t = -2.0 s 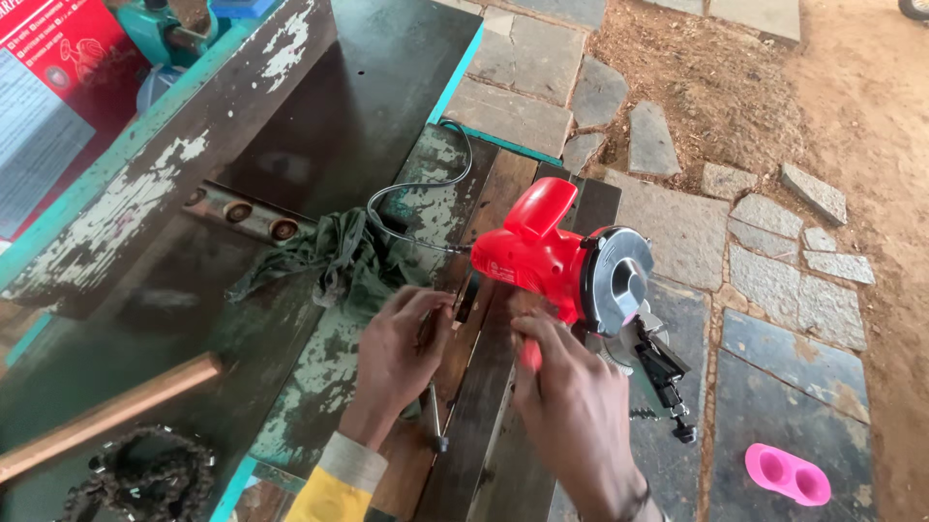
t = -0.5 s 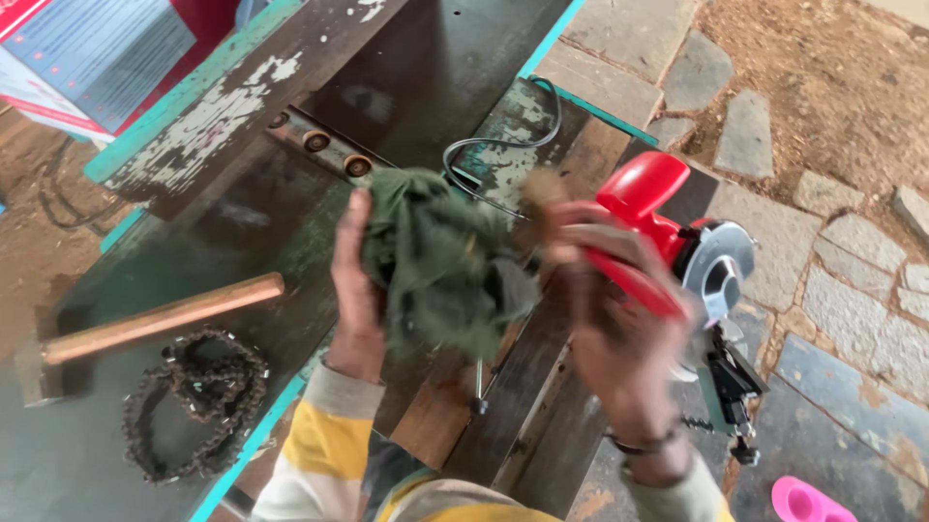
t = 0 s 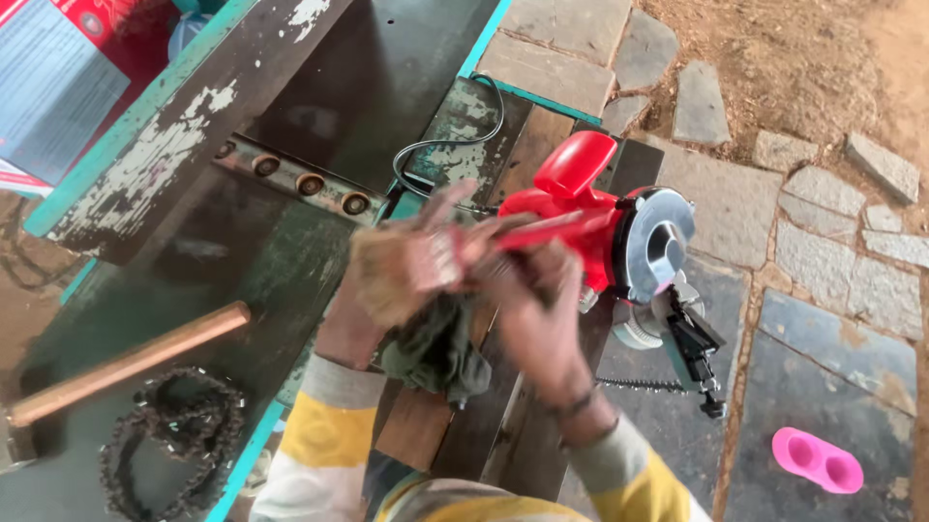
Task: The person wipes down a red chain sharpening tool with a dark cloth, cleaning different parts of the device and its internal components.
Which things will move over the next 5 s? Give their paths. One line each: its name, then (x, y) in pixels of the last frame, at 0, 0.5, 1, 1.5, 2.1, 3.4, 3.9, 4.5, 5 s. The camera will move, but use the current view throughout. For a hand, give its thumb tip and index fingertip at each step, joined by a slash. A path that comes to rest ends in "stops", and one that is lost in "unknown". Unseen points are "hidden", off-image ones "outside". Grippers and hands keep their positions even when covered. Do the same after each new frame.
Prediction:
dark green cloth: (436, 341) (446, 311) (446, 223) (438, 289) (424, 338) (413, 227) (431, 247) (323, 203) (506, 289)
red-handled paintbrush: (457, 254) (517, 245) (473, 262) (477, 212) (439, 255) (459, 244) (505, 176) (497, 238) (533, 234)
left hand: (469, 254)/(457, 187) (399, 216)/(406, 180) (360, 227)/(387, 198) (356, 246)/(408, 177) (370, 240)/(411, 244) (388, 244)/(418, 225) (418, 268)/(405, 244) (280, 163)/(242, 139) (503, 316)/(514, 269)
right hand: (474, 268)/(464, 251) (498, 252)/(499, 235) (460, 268)/(464, 254) (465, 247)/(455, 241) (409, 307)/(381, 289) (405, 249)/(408, 183) (458, 191)/(463, 166) (475, 201)/(462, 217) (507, 267)/(497, 225)

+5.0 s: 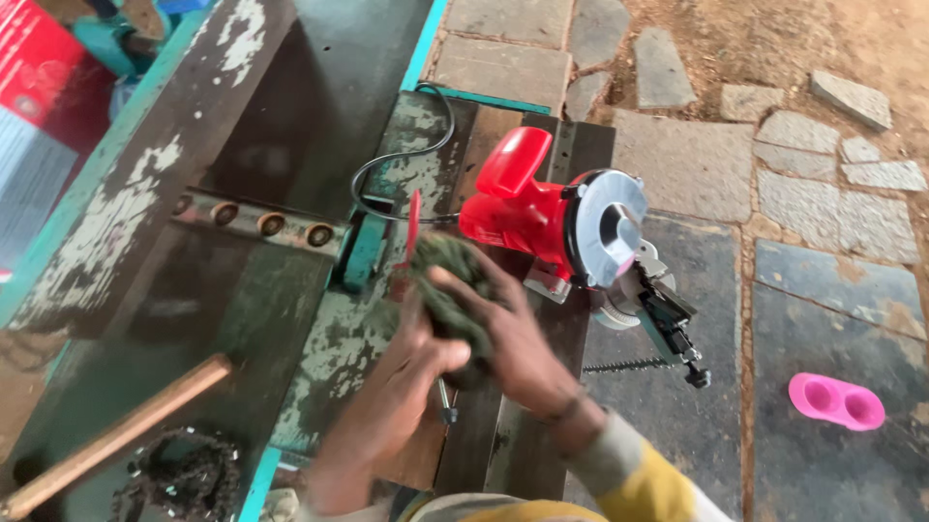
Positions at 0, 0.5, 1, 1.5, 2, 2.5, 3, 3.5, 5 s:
red chain sharpener: (559, 226) (559, 226) (564, 226) (592, 194) (597, 187) (589, 188) (582, 188) (568, 188) (594, 157)
dark green cloth: (450, 297) (742, 292) (738, 319) (760, 318) (686, 280) (627, 307) (607, 287) (610, 296) (638, 207)
left hand: (448, 326)/(458, 274) (564, 203)/(545, 107) (548, 160)/(548, 160) (572, 121)/(540, 148) (569, 109)/(527, 133) (565, 114)/(527, 146) (551, 114)/(531, 124) (526, 118)/(518, 136) (566, 87)/(539, 99)
right hand: (446, 275)/(435, 233) (822, 255)/(786, 227) (791, 315)/(788, 300) (724, 324)/(780, 318) (579, 260)/(630, 224) (586, 266)/(615, 243) (575, 284)/(614, 238) (570, 278)/(608, 238) (614, 229)/(638, 203)

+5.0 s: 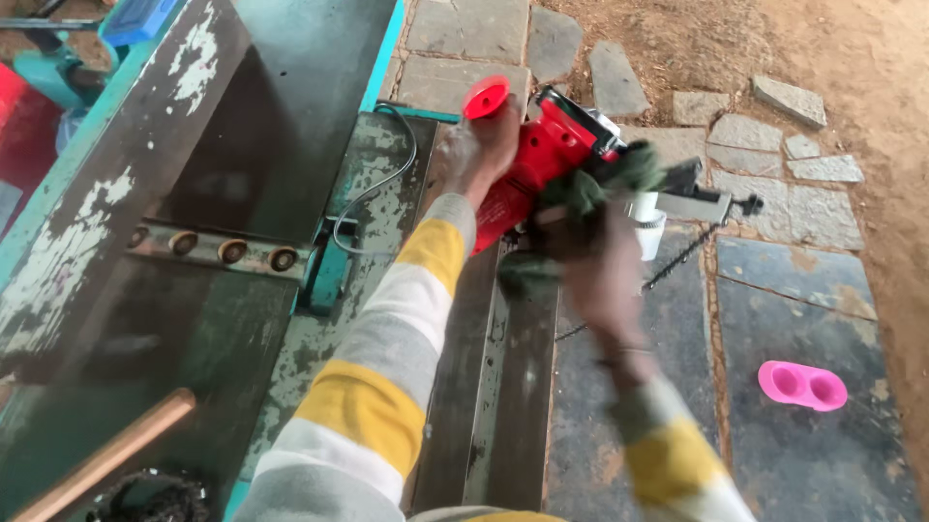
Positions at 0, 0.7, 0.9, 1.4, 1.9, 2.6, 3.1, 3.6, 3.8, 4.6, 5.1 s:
red chain sharpener: (549, 157) (527, 146) (531, 115) (527, 158) (530, 163) (511, 176) (519, 175) (514, 170) (564, 141) (488, 190) (468, 192)
dark green cloth: (588, 200) (547, 206) (558, 192) (554, 234) (544, 336) (551, 208) (563, 213) (556, 172) (550, 165) (599, 229) (566, 225)
left hand: (515, 92)/(492, 105) (475, 98)/(454, 127) (485, 106)/(472, 115) (483, 107)/(464, 127) (484, 103)/(467, 135) (505, 115)/(482, 137) (483, 137)/(480, 150) (498, 130)/(478, 156) (483, 115)/(501, 131) (447, 128)/(458, 142) (420, 139)/(449, 143)
right hand: (567, 222)/(588, 197) (562, 229)/(566, 177) (492, 197)/(505, 130) (492, 293)/(478, 253) (583, 341)/(564, 306) (552, 128)/(577, 119) (583, 141)/(578, 133) (560, 170)/(591, 133) (516, 171)/(528, 104) (673, 204)/(647, 191) (598, 204)/(590, 182)

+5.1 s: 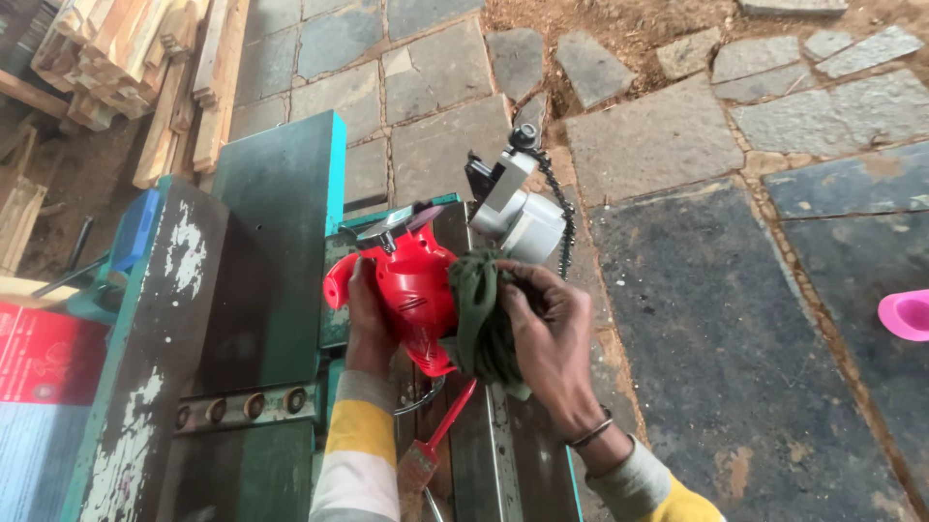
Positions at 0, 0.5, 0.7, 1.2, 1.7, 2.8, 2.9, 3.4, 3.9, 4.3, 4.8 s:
dark green cloth: (483, 319) (433, 296) (456, 320) (441, 325) (467, 325) (474, 349) (474, 340) (458, 326) (451, 345) (438, 333) (478, 342)
left hand: (359, 263)/(389, 252) (360, 264)/(390, 242) (374, 260)/(403, 247) (371, 258)/(398, 242) (381, 269)/(398, 265) (357, 263)/(387, 254) (358, 260)/(385, 252) (354, 270)/(379, 246) (360, 261)/(385, 250) (376, 276)/(390, 257) (358, 268)/(386, 252)
right hand: (507, 287)/(492, 267) (423, 296)/(455, 220) (463, 266)/(497, 199) (469, 306)/(487, 234) (468, 261)/(485, 218) (479, 343)/(462, 311) (468, 350)/(465, 311) (465, 356)/(454, 301) (436, 367)/(418, 328) (467, 310)/(466, 251) (494, 330)/(487, 286)

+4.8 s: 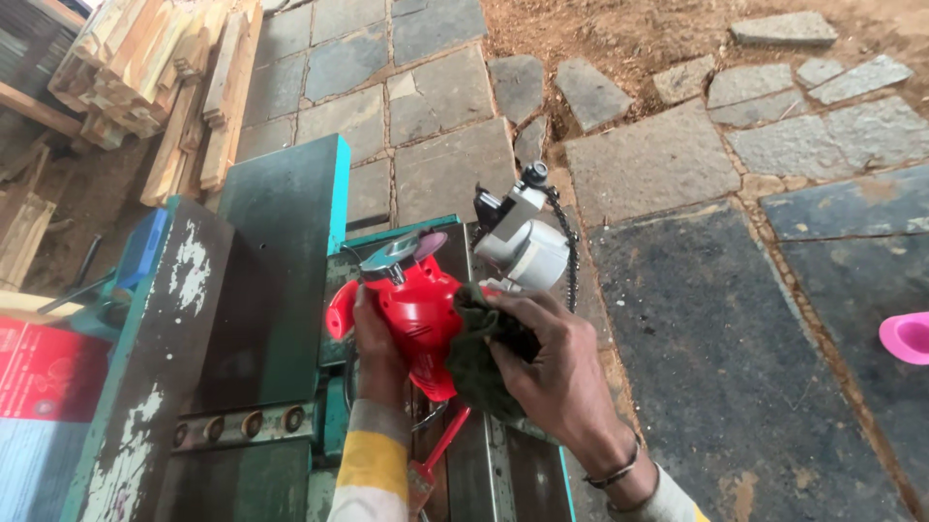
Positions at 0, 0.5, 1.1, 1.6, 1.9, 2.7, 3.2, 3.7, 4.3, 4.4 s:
red chain sharpener: (427, 312) (417, 309) (414, 314) (421, 315) (418, 316) (434, 313) (439, 312) stops
dark green cloth: (485, 360) (489, 346) (483, 331) (486, 339) (486, 340) (537, 351) (502, 326) (530, 353) (504, 327) (515, 353)
left hand: (363, 282)/(391, 266) (354, 286)/(382, 276) (350, 285)/(379, 279) (360, 288)/(398, 281) (359, 290)/(393, 281) (356, 306)/(378, 285) (356, 300)/(376, 285) (367, 298)/(388, 291) stops
right hand: (500, 348)/(494, 303) (498, 356)/(487, 305) (500, 352)/(484, 315) (497, 362)/(486, 329) (495, 362)/(485, 337) (555, 358)/(543, 299) (520, 286)/(499, 255) (543, 288)/(528, 249) (526, 296)/(489, 275) (513, 293)/(472, 270)

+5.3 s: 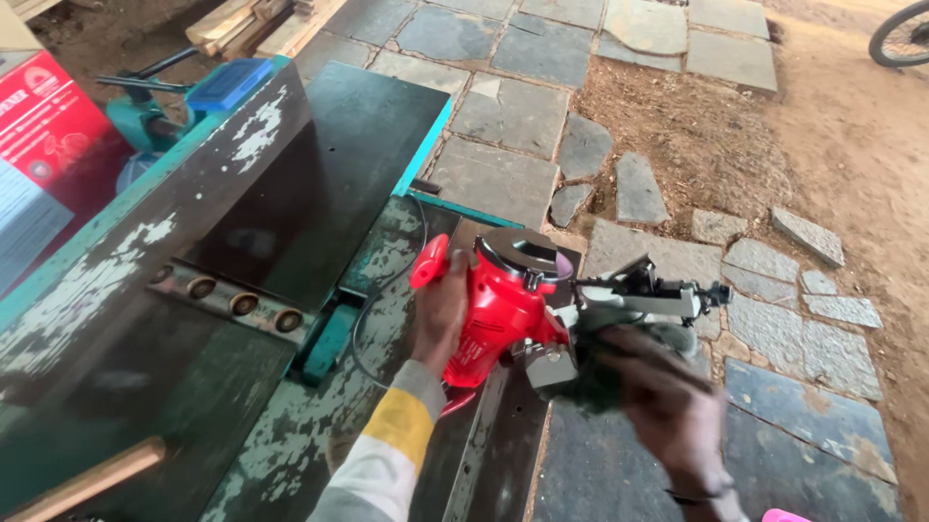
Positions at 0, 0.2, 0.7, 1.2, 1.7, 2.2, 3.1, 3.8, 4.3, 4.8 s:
red chain sharpener: (508, 307) (506, 309) (501, 310) (505, 311) (525, 320) (553, 370) (571, 369) (562, 364) (560, 366) (568, 365)
dark green cloth: (607, 362) (646, 371) (677, 343) (655, 342) (709, 428) outside (560, 309) (613, 405) (618, 392) (545, 303)
left hand: (458, 255)/(471, 262) (454, 255)/(466, 254) (448, 255)/(460, 250) (447, 259)/(464, 255) (479, 268)/(482, 272) (536, 318)/(546, 320) (552, 318)/(560, 316) (546, 312)/(554, 312) (543, 311)/(551, 309) (550, 314)/(559, 312)
right hand: (635, 371)/(611, 346) (707, 339)/(707, 318) (716, 317)/(747, 324) (702, 325)/(710, 307) (784, 438)/(790, 393) outside/(866, 504) (582, 340)/(586, 307) (586, 395)/(604, 324) (623, 401)/(628, 376) (581, 421)/(547, 372)

